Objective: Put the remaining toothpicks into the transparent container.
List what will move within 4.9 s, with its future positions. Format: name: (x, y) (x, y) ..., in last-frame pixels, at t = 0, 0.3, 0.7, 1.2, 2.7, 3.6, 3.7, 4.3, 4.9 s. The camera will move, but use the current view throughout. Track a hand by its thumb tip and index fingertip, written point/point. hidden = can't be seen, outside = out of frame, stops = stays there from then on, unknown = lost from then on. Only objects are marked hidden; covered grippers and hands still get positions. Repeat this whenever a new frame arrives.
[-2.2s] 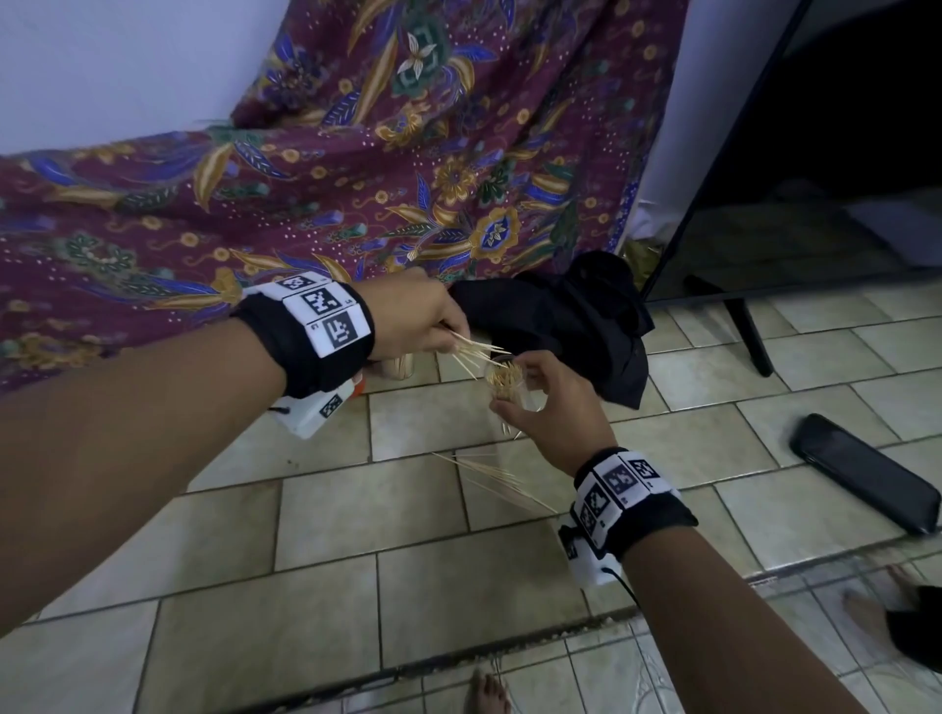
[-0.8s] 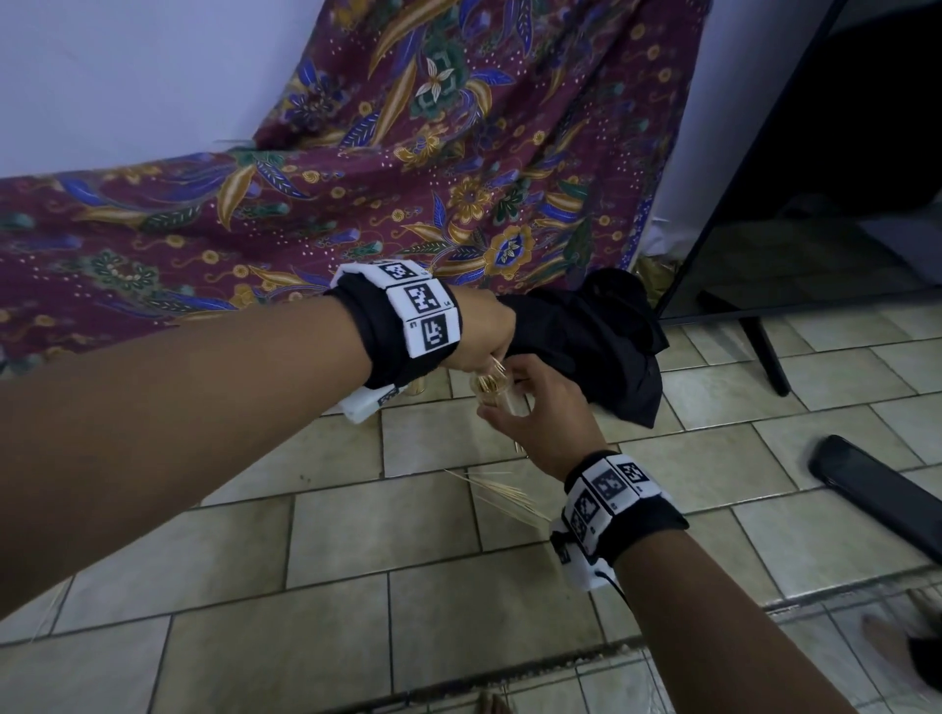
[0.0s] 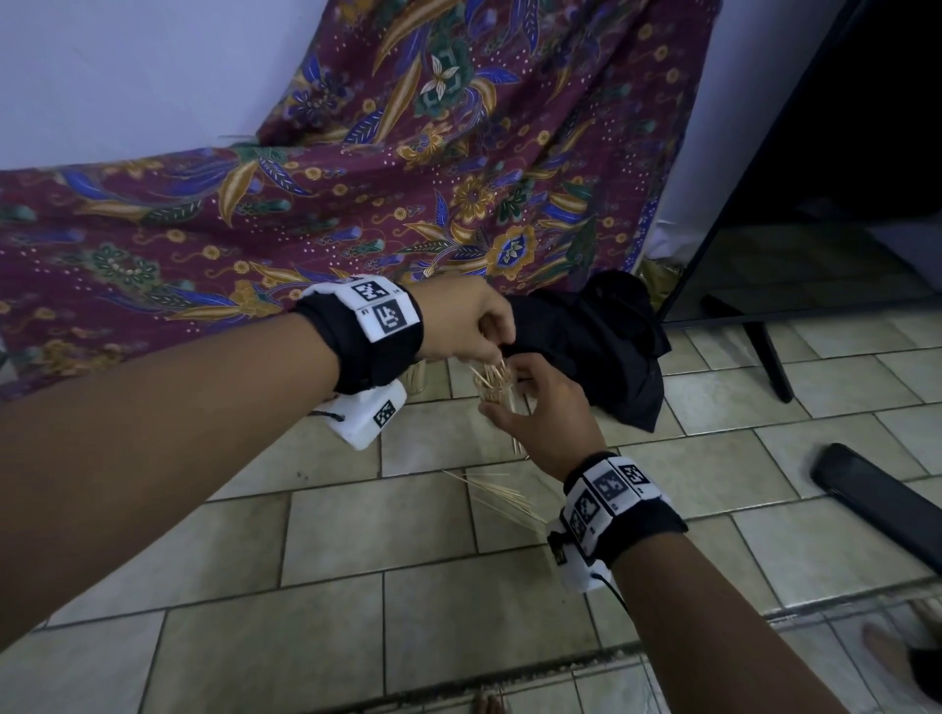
transparent toothpick container: (500, 390) (512, 377) (509, 381) (507, 375) (534, 377) (592, 425) (593, 423) (567, 406) (537, 382)
bunch of toothpicks: (492, 375) (509, 359) (507, 372) (500, 362) hidden hidden hidden hidden hidden
bunch of toothpicks: (499, 493) (499, 493) (499, 493) (499, 493) (499, 493) (523, 491) (522, 489) (538, 378) (536, 363)
left hand: (501, 356)/(510, 343) (502, 368)/(519, 322) (502, 418)/(518, 343) (488, 389)/(496, 321) (488, 392)/(497, 342) (458, 477)/(471, 480) (475, 472)/(473, 479) (530, 362)/(527, 366) (531, 370)/(544, 359)
right hand: (481, 406)/(500, 372) (493, 396)/(514, 360) (489, 393)/(511, 354) (486, 393)/(509, 355) (520, 398)/(542, 362) (572, 444)/(599, 413) (575, 443)/(601, 413) (551, 428)/(574, 393) (516, 400)/(537, 364)

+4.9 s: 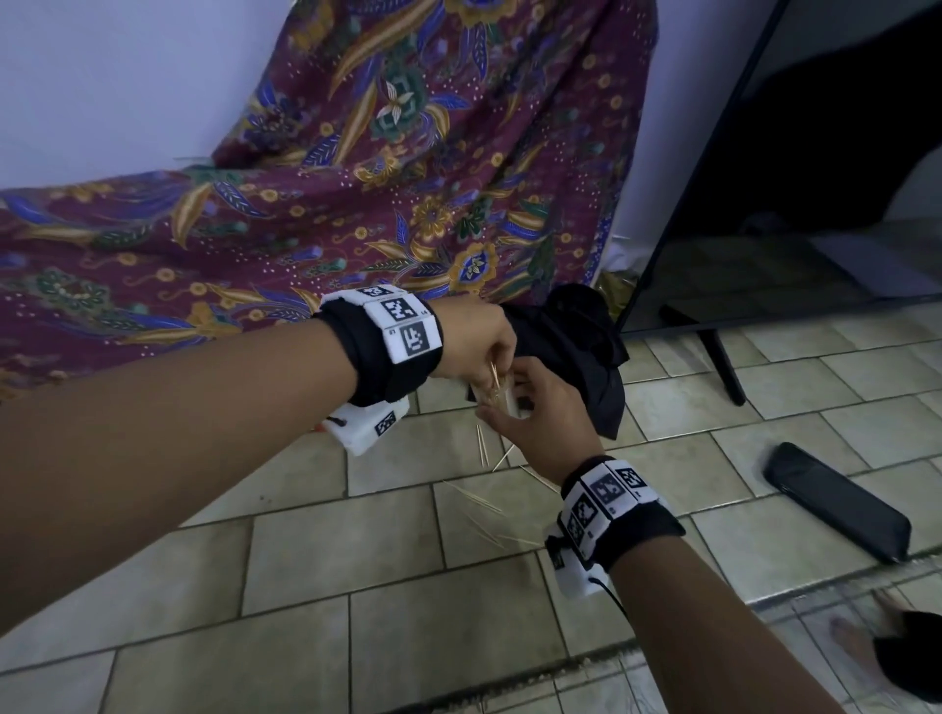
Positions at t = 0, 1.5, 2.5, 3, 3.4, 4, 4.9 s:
transparent toothpick container: (497, 395) (471, 404) (502, 502) (566, 509) (573, 504) (541, 467) (553, 404)
few toothpicks: (480, 502) (480, 502) (480, 502) (490, 505) (497, 508) (515, 441) (543, 394)
left hand: (491, 383)/(503, 372) (452, 433)/(472, 382) (412, 571)/(431, 544) (471, 517)/(485, 515) (473, 509)/(477, 496) (514, 431)/(513, 432) (552, 376)/(558, 361)
right hand: (477, 412)/(497, 377) (451, 422)/(472, 384) (485, 525)/(514, 489) (547, 529)/(578, 496) (556, 523)/(585, 491) (523, 487)/(550, 452) (538, 424)/(561, 390)

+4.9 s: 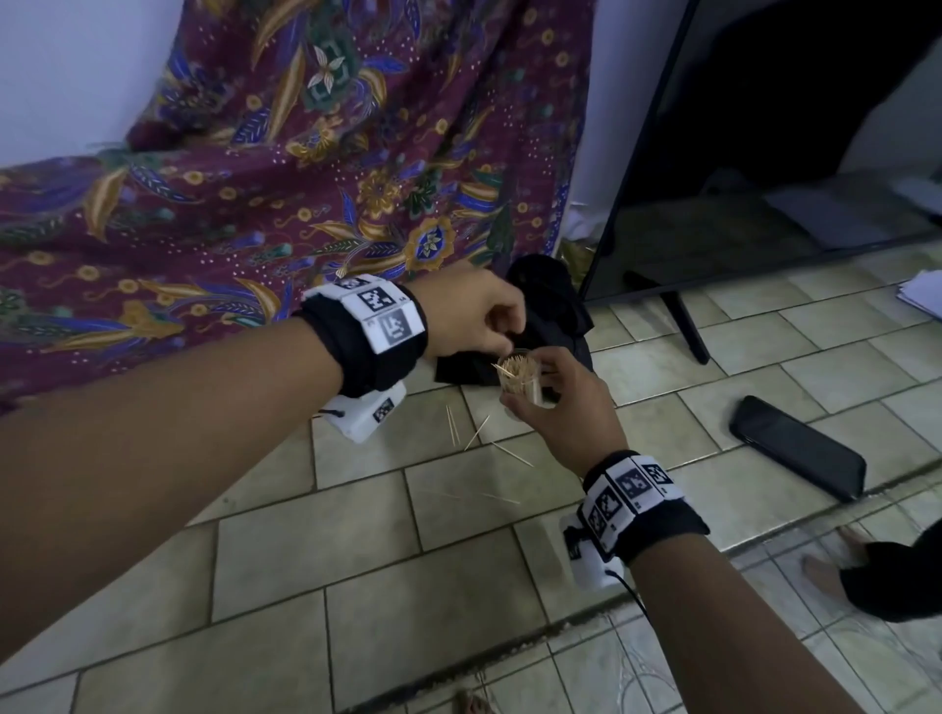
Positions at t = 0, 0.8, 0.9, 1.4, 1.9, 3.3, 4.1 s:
transparent toothpick container: (518, 377) (558, 378) (562, 386) (560, 406) (551, 412) (515, 395) (569, 393)
pair of toothpicks: (452, 424) (452, 424) (452, 424) (457, 443) (454, 449) (504, 372) (566, 387)
left hand: (513, 348)/(518, 333) (455, 393)/(478, 395) (448, 414)/(476, 415) (437, 441)/(440, 430) (431, 463)/(442, 459) (502, 366)/(505, 371) (576, 381)/(572, 383)
right hand: (504, 399)/(525, 362) (544, 401)/(567, 367) (547, 409)/(571, 375) (543, 430)/(570, 396) (535, 436)/(560, 401) (502, 420)/(523, 380) (552, 409)/(573, 374)

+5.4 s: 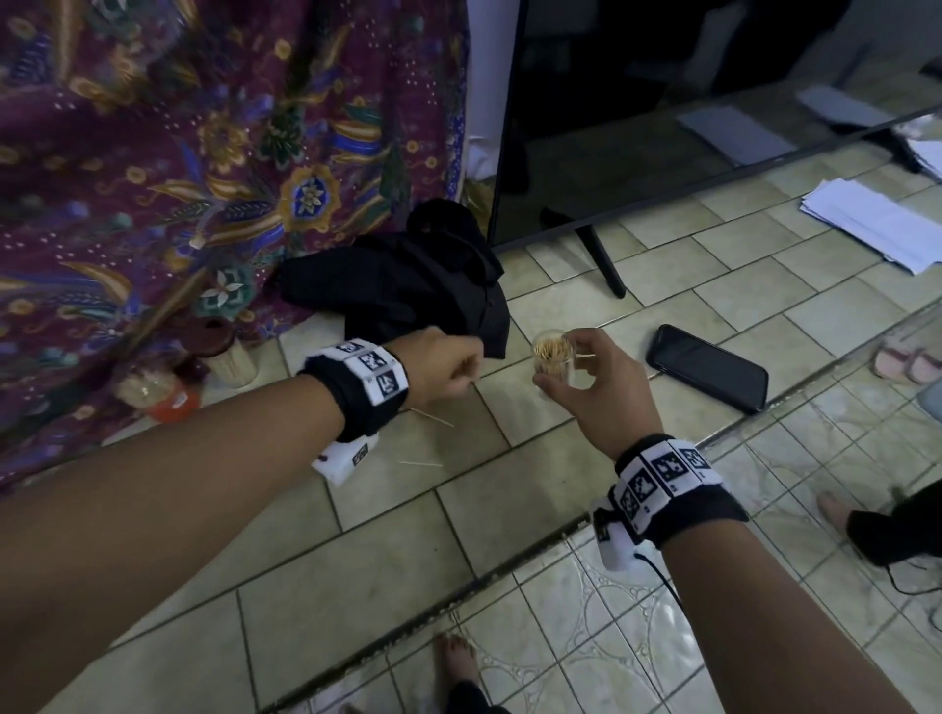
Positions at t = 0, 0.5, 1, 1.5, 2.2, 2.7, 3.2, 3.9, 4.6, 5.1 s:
transparent toothpick container: (553, 358) (478, 342) (473, 339) (489, 347) (492, 343) (494, 347) (439, 347) (441, 341) (479, 363) (451, 361)
few toothpicks: (433, 417) (433, 417) (433, 417) (437, 425) (437, 422) (428, 376) (429, 335) (438, 329) hidden hidden
single toothpick: (421, 464) (421, 464) (421, 464) (421, 464) (421, 464) (421, 464) (421, 464) (421, 464) (432, 461) (372, 409)
left hand: (465, 380)/(470, 374) (385, 396)/(390, 400) (393, 400)/(385, 388) (411, 420)/(417, 412) (416, 416)/(413, 404) (408, 380)/(412, 376) (425, 324)/(425, 323) (440, 317)/(450, 320) (411, 457)/(426, 446) (366, 378)/(384, 370)
right hand: (536, 379)/(562, 347) (463, 367)/(486, 330) (460, 366)/(480, 328) (474, 371)/(497, 334) (478, 367)/(499, 330) (482, 370)/(502, 333) (425, 372)/(444, 330) (425, 361)/(444, 319) (464, 388)/(487, 351) (438, 388)/(460, 346)

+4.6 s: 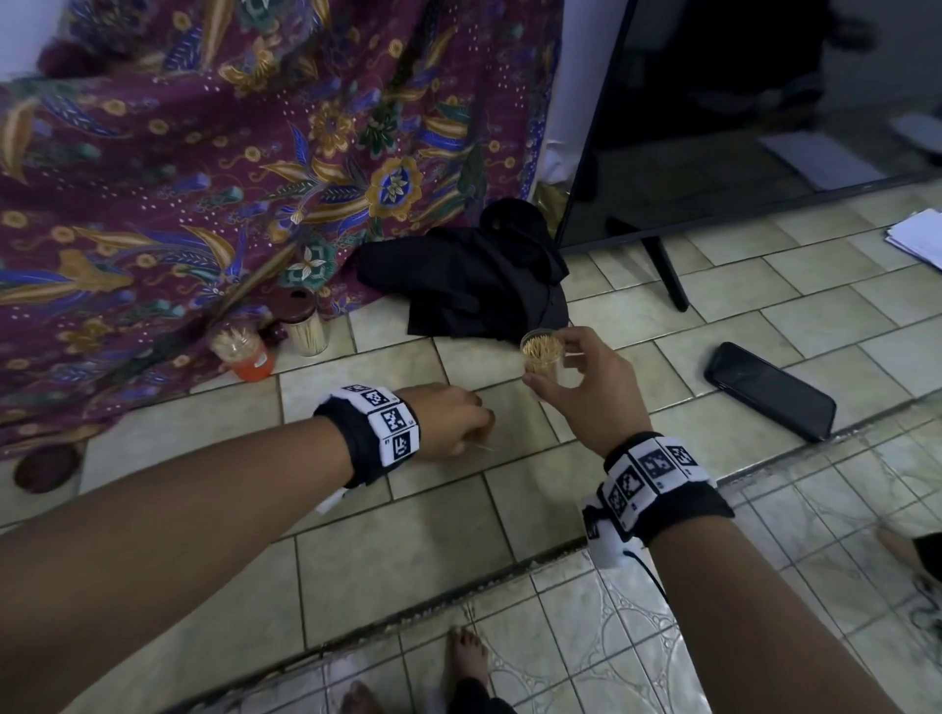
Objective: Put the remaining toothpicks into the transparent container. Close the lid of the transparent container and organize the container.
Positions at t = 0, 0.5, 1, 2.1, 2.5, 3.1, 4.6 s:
transparent toothpick container: (542, 355) (516, 350) (391, 325) (204, 344) (162, 375) (158, 385) (206, 357)
dark round lid: (47, 467) (47, 467) hidden hidden (46, 471) outside (108, 344)
single toothpick: (483, 446) (435, 387) (370, 307) hidden hidden hidden hidden
left hand: (464, 439)/(478, 432) (434, 357)/(451, 351) (367, 298)/(374, 298) (90, 405)/(92, 376) (61, 481)/(88, 435) (55, 401)/(62, 361) (167, 374)/(159, 311)
right hand: (524, 378)/(551, 344) (501, 374)/(526, 337) (377, 353)/(394, 309) (197, 371)/(200, 323) (152, 404)/(155, 353) (150, 410)/(153, 360) (195, 388)/(189, 335)

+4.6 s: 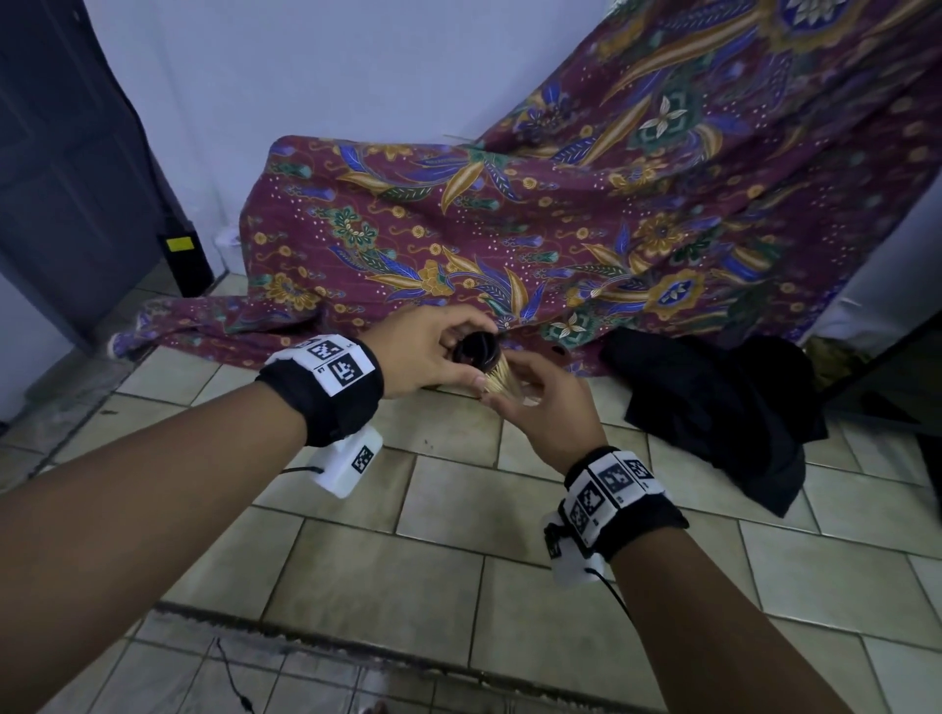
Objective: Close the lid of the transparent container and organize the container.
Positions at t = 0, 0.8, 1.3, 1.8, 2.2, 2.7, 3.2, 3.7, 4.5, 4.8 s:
transparent toothpick container: (500, 378) (520, 368) (523, 368) (535, 374) (533, 390) (530, 407) stops
dark round lid: (477, 350) (509, 342) (521, 350) (534, 358) (532, 371) (532, 385) (528, 388) (524, 377) (526, 385) (526, 385)
orange toothpick container: (490, 390) (490, 390) (490, 390) (490, 390) (490, 390) (490, 390) (490, 390) (483, 390) (474, 401) (474, 401)
left hand: (486, 384)/(496, 333) (507, 373)/(529, 312) (527, 385)/(536, 335) (530, 383)/(552, 344) (526, 398)/(539, 356) (530, 408)/(538, 368) (496, 387)/(518, 347) (483, 404)/(499, 356) (561, 372)/(568, 343) (560, 350)/(567, 325)
right hand: (484, 398)/(495, 355) (541, 339)/(540, 341) (532, 349)/(544, 353) (551, 352)/(558, 375) (598, 386)/(605, 403) (588, 399)/(594, 404) (541, 411)/(539, 384) (527, 398)/(534, 379) (580, 414)/(590, 403) (584, 415)/(595, 408)

